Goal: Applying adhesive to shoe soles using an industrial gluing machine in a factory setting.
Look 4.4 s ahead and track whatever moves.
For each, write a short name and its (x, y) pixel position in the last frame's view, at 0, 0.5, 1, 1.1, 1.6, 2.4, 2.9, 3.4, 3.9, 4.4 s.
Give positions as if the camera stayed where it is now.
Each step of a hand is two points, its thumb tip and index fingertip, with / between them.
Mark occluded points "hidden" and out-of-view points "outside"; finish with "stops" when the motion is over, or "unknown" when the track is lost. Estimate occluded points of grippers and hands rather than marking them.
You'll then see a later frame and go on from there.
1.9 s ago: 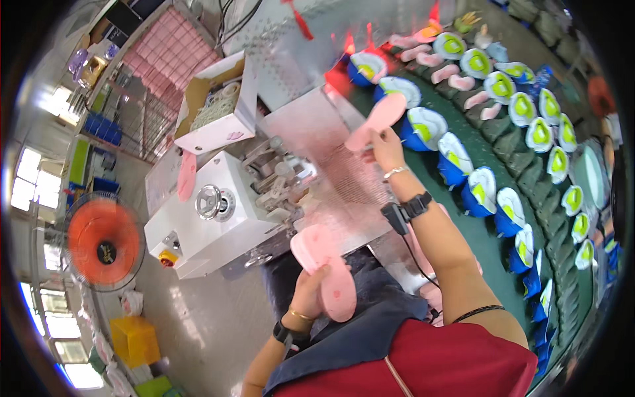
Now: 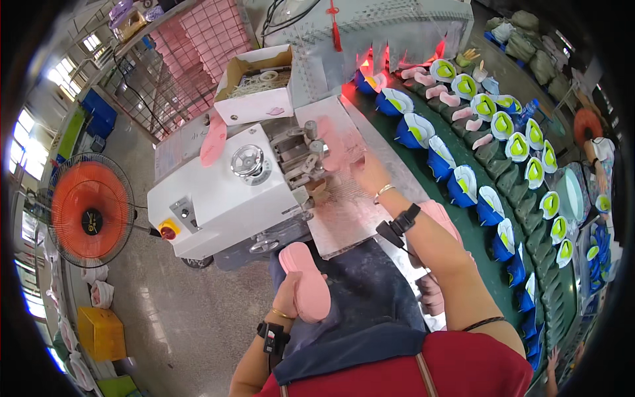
stack of pink insoles: (306, 282) (322, 275) (337, 262) (343, 259) (327, 263) (320, 285) (326, 276) (341, 271) (331, 290) (326, 287)
pink insole: (339, 154) (357, 128) (497, 159) (497, 148) stops
pink insole: hidden hidden hidden hidden (351, 231) (340, 158) (490, 167) (506, 164) stops
pink insole: hidden hidden hidden hidden hidden hidden hidden hidden (348, 195) (351, 170)
left hand: (302, 274)/(319, 273) (315, 269)/(327, 267) (334, 256)/(340, 251) (341, 256)/(345, 248) (324, 252)/(333, 250) (317, 279)/(334, 275) (321, 269)/(332, 265) (337, 268)/(343, 260) (325, 278)/(343, 277) (321, 278)/(335, 275)
right hand: (348, 163)/(356, 155) (353, 132)/(352, 138) (489, 166)/(492, 163) (480, 153)/(483, 148) (357, 238)/(363, 237) (341, 157)/(349, 159) (476, 174)/(482, 175) (434, 185)/(432, 184) (351, 182)/(357, 180) (353, 166)/(359, 170)

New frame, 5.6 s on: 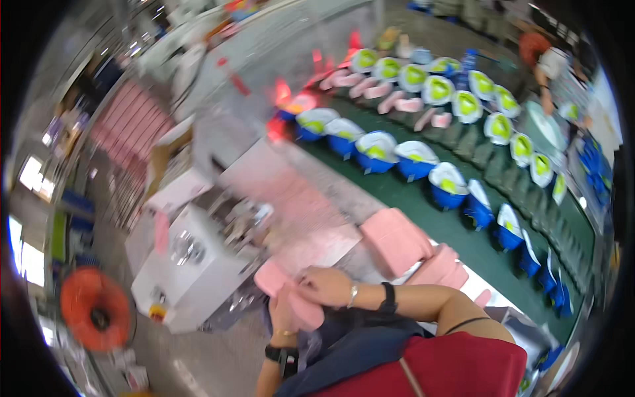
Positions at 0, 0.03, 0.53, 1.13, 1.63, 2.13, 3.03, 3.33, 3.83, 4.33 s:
stack of pink insoles: (289, 295) (287, 296) (292, 315) (286, 311) (298, 303) (297, 309) (294, 323) (305, 318) (316, 313) (300, 319)
pink insole: hidden hidden (269, 205) (287, 163) (458, 131) stops
pink insole: hidden hidden hidden hidden hidden (310, 279) (272, 186) (406, 154) (469, 133) (469, 133)
left hand: (287, 289)/(293, 283) (284, 289)/(292, 283) (286, 308)/(302, 301) (276, 305)/(287, 300) (294, 301)/(302, 293) (295, 303)/(303, 298) (282, 316)/(297, 313) (297, 313)/(309, 305) (312, 310)/(317, 300) (287, 306)/(305, 301)
right hand: (304, 279)/(308, 277) (303, 283)/(306, 282) (281, 208)/(286, 199) (292, 171)/(290, 177) (450, 145)/(454, 138) (314, 274)/(323, 270) (272, 194)/(281, 197) (395, 164)/(394, 162) (428, 145)/(428, 142) (320, 266)/(325, 260)

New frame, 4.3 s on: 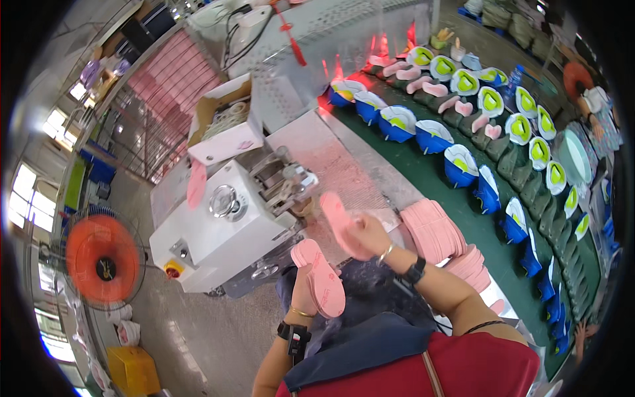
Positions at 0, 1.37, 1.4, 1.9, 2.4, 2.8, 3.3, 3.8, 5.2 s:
stack of pink insoles: (319, 278) (332, 283) (333, 283) (324, 290) (340, 275) (328, 300) (324, 302) (333, 296) (327, 307)
pink insole: (343, 224) (500, 160) (500, 155) (509, 151) (501, 143) stops
pink insole: hidden hidden hidden hidden (355, 264) (327, 206) (322, 184) (460, 152) (509, 153)
left hand: (309, 264)/(327, 261) (327, 275)/(338, 271) (328, 275)/(339, 270) (317, 283)/(330, 275) (346, 278)/(348, 269) (319, 284)/(337, 284) (316, 288)/(335, 287) (323, 277)/(342, 285) (320, 291)/(338, 292)
right hand: (344, 229)/(349, 225) (492, 159)/(496, 162) (494, 157)/(497, 160) (505, 160)/(509, 158) (367, 261)/(378, 258) (327, 201)/(333, 197) (327, 175)/(337, 174) (454, 159)/(452, 160) (348, 188)/(356, 169)

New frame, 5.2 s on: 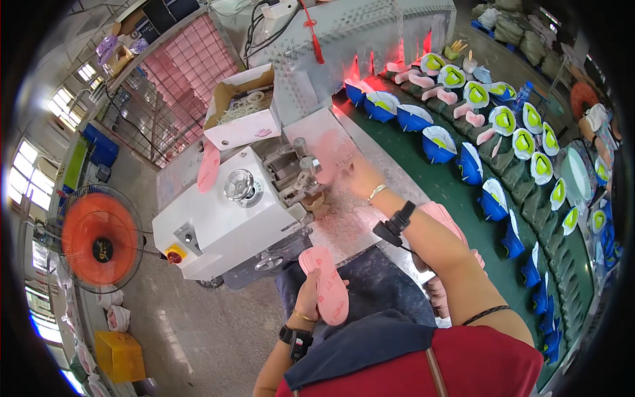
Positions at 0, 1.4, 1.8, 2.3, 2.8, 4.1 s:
stack of pink insoles: (325, 285) (345, 274) (325, 292) (325, 294) (334, 287) (337, 301)
pink insole: (328, 159) (508, 158) stops
pink insole: hidden hidden (343, 207) (337, 183) (450, 153) (517, 166)
left hand: (318, 269)/(336, 271) (343, 268)/(347, 265) (319, 274)/(334, 275) (318, 278)/(337, 278) (330, 272)/(341, 272) (327, 283)/(347, 284)
right hand: (343, 174)/(351, 156) (412, 217)/(413, 219) (348, 201)/(356, 199) (347, 172)/(356, 169) (441, 157)/(438, 159) (352, 188)/(353, 182)

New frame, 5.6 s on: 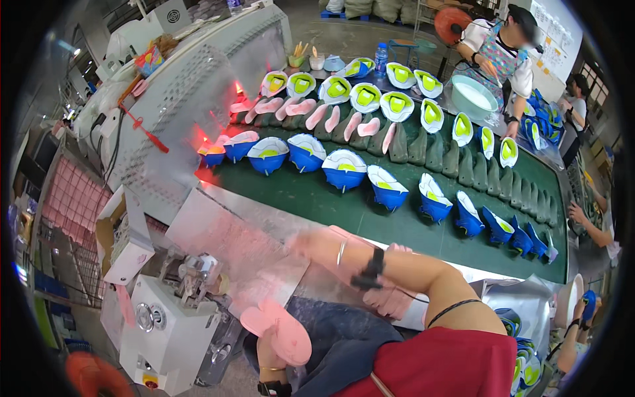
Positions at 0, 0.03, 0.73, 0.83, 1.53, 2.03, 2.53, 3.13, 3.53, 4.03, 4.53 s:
stack of pink insoles: (278, 331) (278, 329) (280, 356) (280, 356) (280, 348) (288, 341) (269, 347) (280, 357) (278, 358) (291, 344) (284, 343)
pink insole: hidden hidden (208, 252) (208, 241) (332, 162) (398, 136) stops
pink insole: hidden hidden hidden hidden hidden hidden (259, 304) (229, 273) (228, 204) (422, 151) (418, 143)
left hand: (274, 328)/(280, 321) (273, 327)/(279, 321) (263, 347)/(280, 337) (262, 346)/(279, 337) (268, 340)/(281, 334) (280, 336)/(285, 328) (253, 338)/(270, 331) (264, 350)/(278, 343) (271, 356)/(275, 347) (283, 341)/(290, 330) (281, 337)/(285, 330)
right hand: (306, 228)/(306, 233) (296, 265)/(300, 266) (229, 255)/(233, 247) (233, 247)/(237, 235) (329, 177)/(332, 176) (363, 166)/(365, 161) (265, 299)/(266, 292) (235, 245)/(240, 233) (238, 213)/(244, 213) (419, 165)/(421, 158) (295, 322)/(301, 315)

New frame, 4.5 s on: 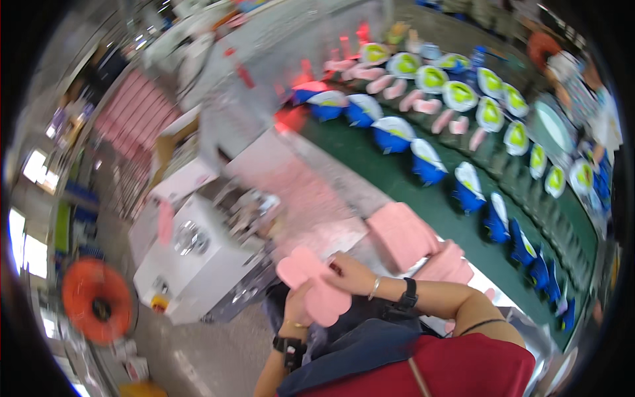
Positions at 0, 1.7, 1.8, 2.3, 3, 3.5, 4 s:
stack of pink insoles: (308, 291) (319, 296) (320, 299) (301, 303) (303, 313) (309, 305) (327, 304)
pink insole: (322, 279) (490, 149) stops
pink insole: hidden hidden hidden (306, 251) (275, 205) (475, 154) (507, 168)
left hand: (307, 283)/(313, 279) (314, 291)/(321, 284) (317, 292)/(324, 284) (282, 290)/(304, 285) (291, 302)/(307, 300) (298, 294)/(313, 292) (322, 296)/(330, 288)
right hand: (326, 271)/(333, 266) (482, 156)/(484, 153) (443, 147)/(446, 140) (319, 243)/(318, 234) (286, 195)/(295, 194) (457, 167)/(460, 166) (416, 191)/(414, 188)

